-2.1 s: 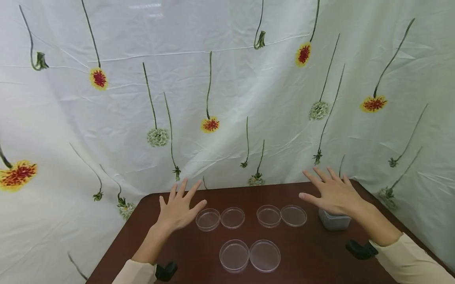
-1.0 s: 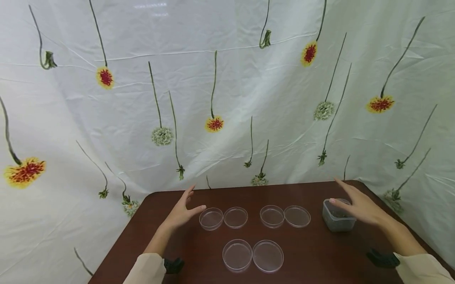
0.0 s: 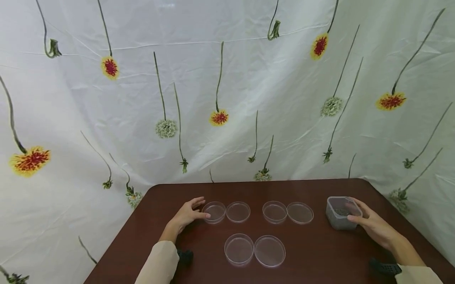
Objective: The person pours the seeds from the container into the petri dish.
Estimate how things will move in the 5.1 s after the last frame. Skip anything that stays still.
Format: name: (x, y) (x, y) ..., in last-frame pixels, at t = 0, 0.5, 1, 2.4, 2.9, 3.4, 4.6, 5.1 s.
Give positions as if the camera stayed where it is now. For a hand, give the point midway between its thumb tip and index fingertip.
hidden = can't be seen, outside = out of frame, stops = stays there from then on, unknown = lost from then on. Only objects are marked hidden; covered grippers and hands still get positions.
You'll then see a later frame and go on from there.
clear plastic seed container: (343, 213) (342, 213) (343, 213) (325, 196) (309, 190) (292, 186) (262, 182) (248, 183)
right hand: (337, 205) (335, 207) (335, 210) (317, 193) (300, 185) (285, 182) (256, 177) (240, 179)

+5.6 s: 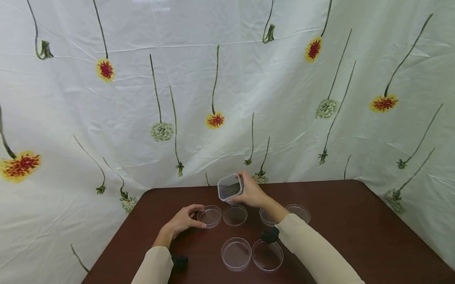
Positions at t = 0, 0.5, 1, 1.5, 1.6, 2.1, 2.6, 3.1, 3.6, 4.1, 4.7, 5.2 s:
clear plastic seed container: (231, 189) (225, 191) (220, 192) (217, 197) (216, 198) (216, 199) stops
right hand: (223, 186) (217, 190) (213, 190) (210, 195) (209, 196) (208, 197) stops

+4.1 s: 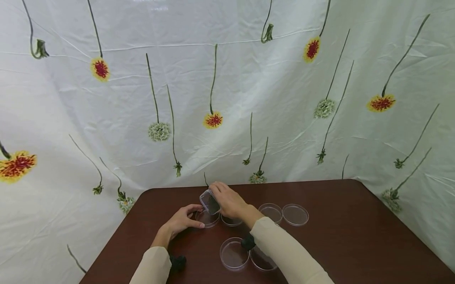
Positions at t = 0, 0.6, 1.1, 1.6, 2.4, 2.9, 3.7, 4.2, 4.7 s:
right hand: (204, 198) (204, 199) (204, 199) (204, 197) (206, 194) (206, 193) (206, 190) stops

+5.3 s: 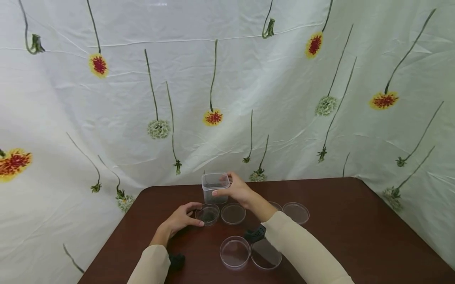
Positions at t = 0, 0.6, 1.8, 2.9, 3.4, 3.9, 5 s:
clear plastic seed container: (215, 189) (217, 189) (237, 185) (253, 186) (260, 187) (268, 186) (287, 186)
right hand: (209, 184) (210, 185) (230, 181) (246, 182) (252, 182) (260, 182) (279, 181)

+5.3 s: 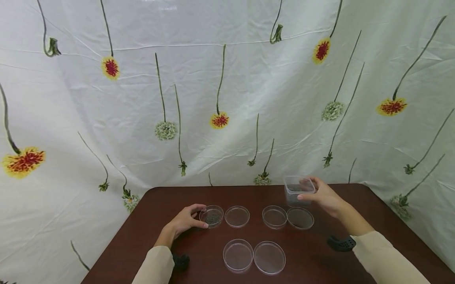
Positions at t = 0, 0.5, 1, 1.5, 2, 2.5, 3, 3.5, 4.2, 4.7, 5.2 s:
clear plastic seed container: (299, 191) (313, 193) (326, 199) (336, 204) (346, 213) stops
right hand: (291, 187) (305, 189) (318, 196) (328, 201) (338, 209) (339, 209) (341, 207) (342, 199) (332, 186) (318, 181) (304, 181)

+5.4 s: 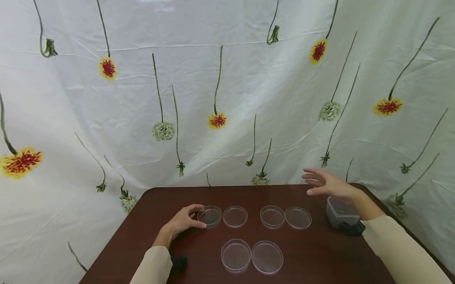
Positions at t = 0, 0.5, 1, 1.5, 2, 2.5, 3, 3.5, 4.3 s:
right hand: (295, 180) (279, 181) (259, 187) (250, 187) (243, 189) (237, 194) (231, 202) (231, 207) (229, 213)

